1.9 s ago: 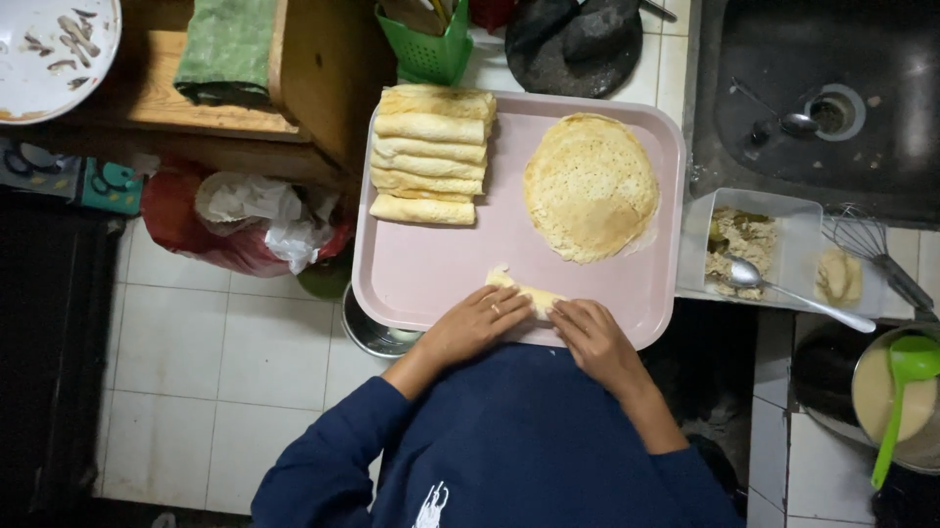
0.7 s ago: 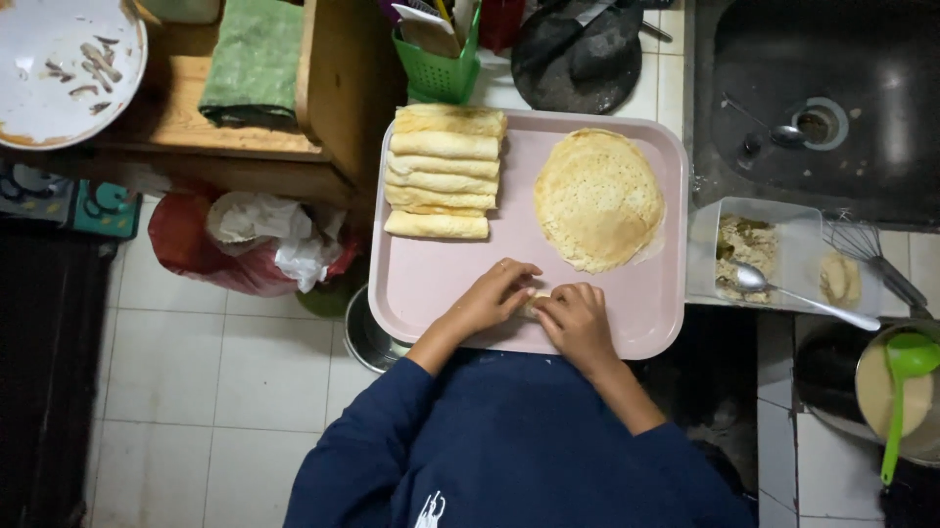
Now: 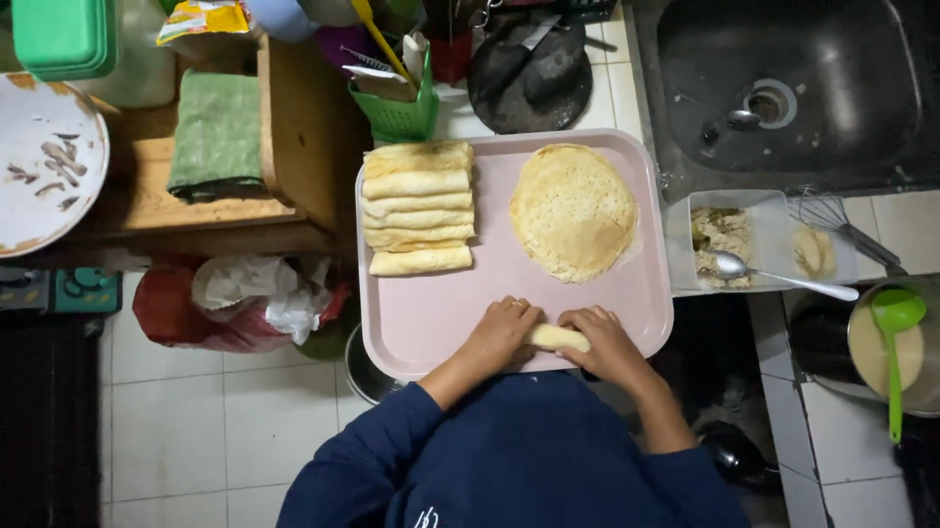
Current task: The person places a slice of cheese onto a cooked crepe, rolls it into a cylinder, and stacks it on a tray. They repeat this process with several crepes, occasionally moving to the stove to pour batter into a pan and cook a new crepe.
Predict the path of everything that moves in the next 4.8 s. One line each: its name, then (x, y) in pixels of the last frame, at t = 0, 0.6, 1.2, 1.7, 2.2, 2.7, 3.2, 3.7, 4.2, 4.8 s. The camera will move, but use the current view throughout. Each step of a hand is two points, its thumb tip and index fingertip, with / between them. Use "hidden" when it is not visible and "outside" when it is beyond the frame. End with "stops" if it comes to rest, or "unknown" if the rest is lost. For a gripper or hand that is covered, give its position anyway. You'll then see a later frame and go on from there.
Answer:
rolled crepe: (554, 337) (540, 307) (535, 333) (531, 338) (532, 338) (517, 318) (511, 322) (461, 310) (420, 286) (425, 283)
left hand: (533, 354)/(539, 318) (516, 330)/(518, 310) (518, 344)/(517, 326) (524, 357)/(526, 324) (517, 353)/(520, 327) (492, 351)/(502, 314) (490, 348)/(497, 304) (430, 327)/(436, 289) (396, 316)/(388, 297) (414, 324)/(410, 314)
right hand: (560, 354)/(557, 324) (568, 326)/(567, 318) (546, 352)/(544, 338) (542, 352)/(538, 328) (548, 352)/(547, 331) (535, 338)/(526, 317) (530, 338)/(527, 310) (475, 324)/(469, 298) (454, 299)/(460, 275) (450, 310)/(455, 301)

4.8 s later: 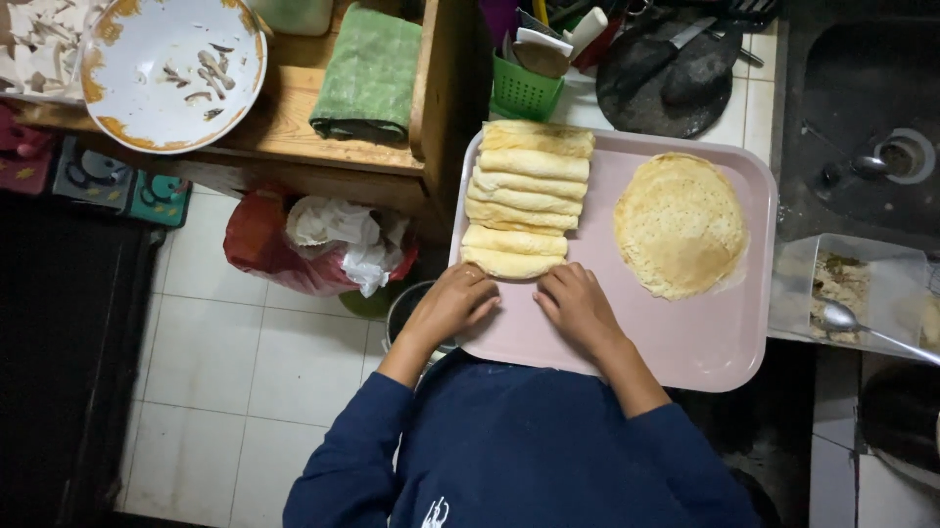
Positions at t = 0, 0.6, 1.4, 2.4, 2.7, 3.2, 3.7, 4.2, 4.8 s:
golden flat crepe: (679, 224) (679, 224) (679, 224) (679, 224) (679, 224) (679, 224) (670, 229) (702, 238) (696, 238)
left hand: (499, 303)/(496, 291) (517, 303)/(511, 297) (498, 290)/(488, 288) (652, 312)/(670, 259) (664, 275)/(678, 235) (695, 183)/(687, 182) (672, 176)/(642, 172) (684, 211)/(708, 196) (685, 225)/(702, 213)
right hand: (534, 297)/(541, 289) (517, 299)/(514, 292) (548, 291)/(546, 284) (659, 317)/(682, 292) (678, 325)/(688, 303) (710, 340)/(708, 322) stops

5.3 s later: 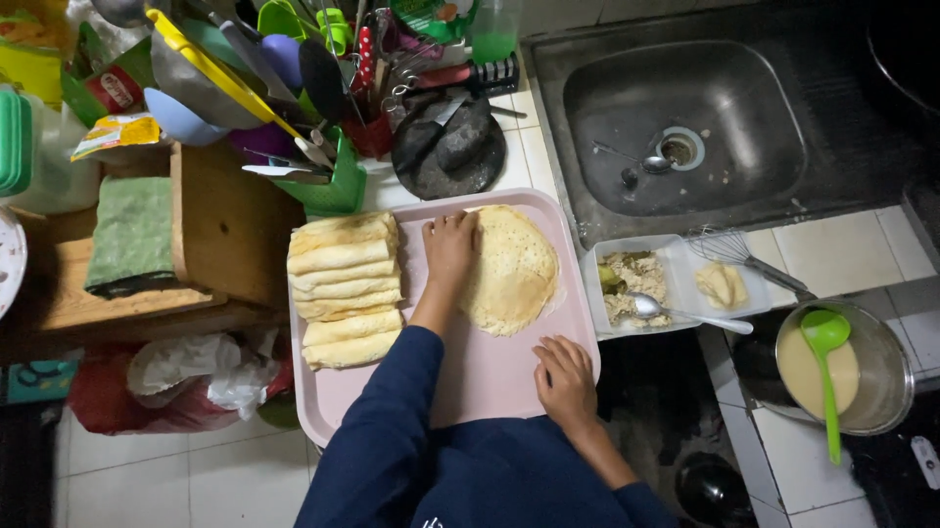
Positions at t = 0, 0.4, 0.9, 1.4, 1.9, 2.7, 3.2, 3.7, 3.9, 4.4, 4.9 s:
left hand: (480, 229)/(476, 217) (482, 235)/(479, 225) (501, 256)/(509, 246) (493, 261)/(499, 244) (504, 246)/(507, 242) (490, 228)/(493, 210) (489, 274)/(493, 259) (526, 307)/(512, 267) (526, 303)/(512, 268) (517, 295)/(508, 287) (682, 293)/(694, 271)
right hand: (541, 360)/(533, 348) (541, 360)/(532, 348) (541, 360)/(531, 348) (541, 359)/(531, 348) (541, 361)/(531, 349) (543, 362)/(533, 350) (544, 360)/(534, 348) (623, 396)/(611, 381) (657, 421)/(645, 407) (659, 429)/(652, 410) (829, 500)/(828, 483)

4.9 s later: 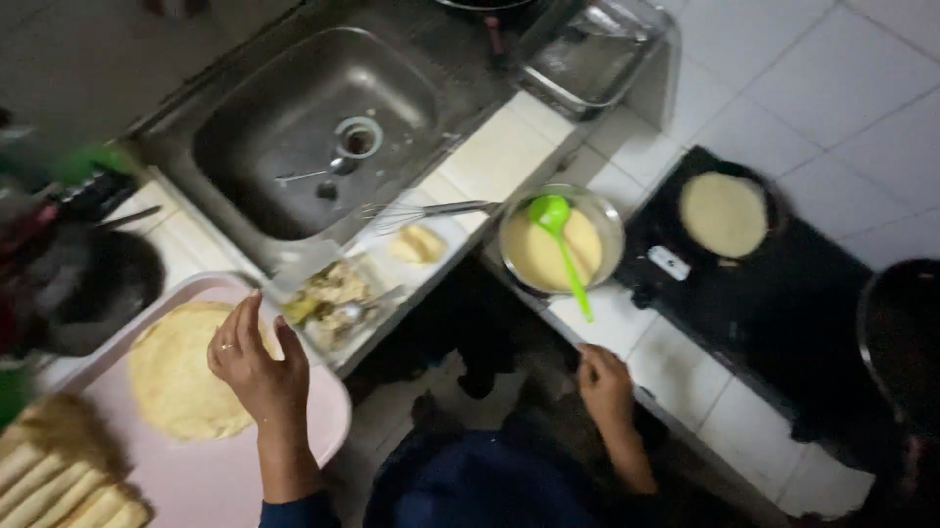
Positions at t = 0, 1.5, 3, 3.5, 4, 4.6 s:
pale flat crepe: (723, 214) (670, 190) hidden hidden (272, 398) (272, 398)
small black frying pan: (728, 214) (674, 185) (268, 396) (267, 399) (250, 366) (367, 316)
left hand: (271, 319)/(256, 299) (404, 427)/(391, 394) outside outside outside outside/(314, 498)
right hand: (585, 360)/(579, 346) (654, 338)/(655, 339) (381, 457)/(368, 444) (380, 461)/(371, 444) (364, 460)/(367, 424) (407, 496)/(406, 479)

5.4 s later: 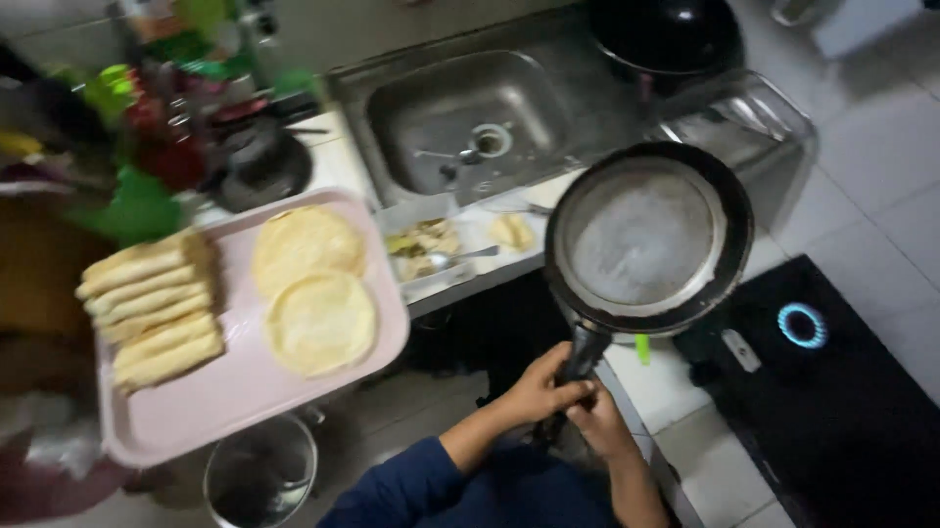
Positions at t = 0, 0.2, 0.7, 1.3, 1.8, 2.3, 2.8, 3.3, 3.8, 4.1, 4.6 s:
small black frying pan: (648, 238) (660, 198) (631, 146) (611, 156) (608, 179) (617, 206) (625, 219) (628, 218) (643, 223) (646, 232) (646, 231)
green plastic ladle: (642, 346) (642, 346) (650, 260) (639, 263) (673, 265) (674, 266) (691, 247) (673, 268) (704, 206) (679, 219) (719, 215)
left hand: (589, 387)/(588, 360) (601, 341)/(595, 317) (591, 277)/(585, 260) (553, 265)/(548, 250) (546, 273)/(540, 256) (538, 288)/(539, 271) (540, 294)/(544, 275) (538, 287)/(543, 267) (585, 303)/(581, 290) (594, 308)/(591, 292) (597, 305)/(597, 300)
right hand: (567, 405)/(558, 377) (623, 334)/(633, 330) (641, 296)/(642, 282) (656, 310)/(655, 306) (708, 317)/(701, 310) (707, 322)/(698, 318) (732, 310)/(727, 302) (708, 323)/(702, 317) (742, 282)/(729, 272) (712, 295)/(705, 282) (754, 310)/(743, 289)

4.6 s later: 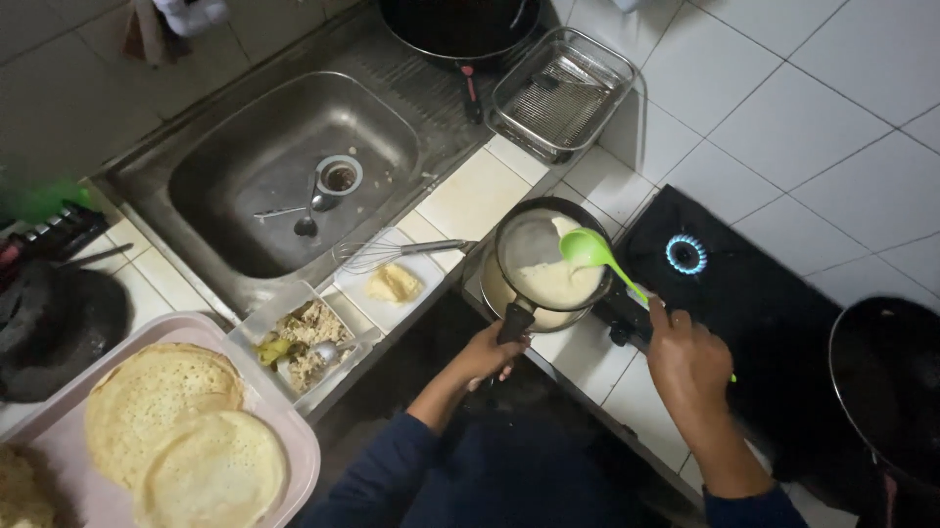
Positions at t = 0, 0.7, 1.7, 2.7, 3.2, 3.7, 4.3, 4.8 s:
small black frying pan: (552, 255) (565, 246) (542, 253) (531, 239) (497, 271) (554, 264) (642, 251) (715, 252)
green plastic ladle: (614, 267) (601, 240) (603, 243) (622, 250) (576, 286) (572, 320) (552, 278) (552, 278)
left hand: (525, 348)/(524, 338) (535, 357)/(531, 349) (521, 355)/(525, 354) (517, 362)/(508, 346) (509, 366)/(496, 369) (556, 380)/(557, 371) (693, 400)/(679, 366) (565, 374)/(551, 336)
right hand: (671, 323)/(656, 303) (663, 307)/(656, 285) (665, 308)/(657, 284) (657, 329)/(660, 300) (598, 328)/(596, 306) (586, 343)/(595, 321) (637, 416)/(653, 389) (696, 366)/(708, 351)

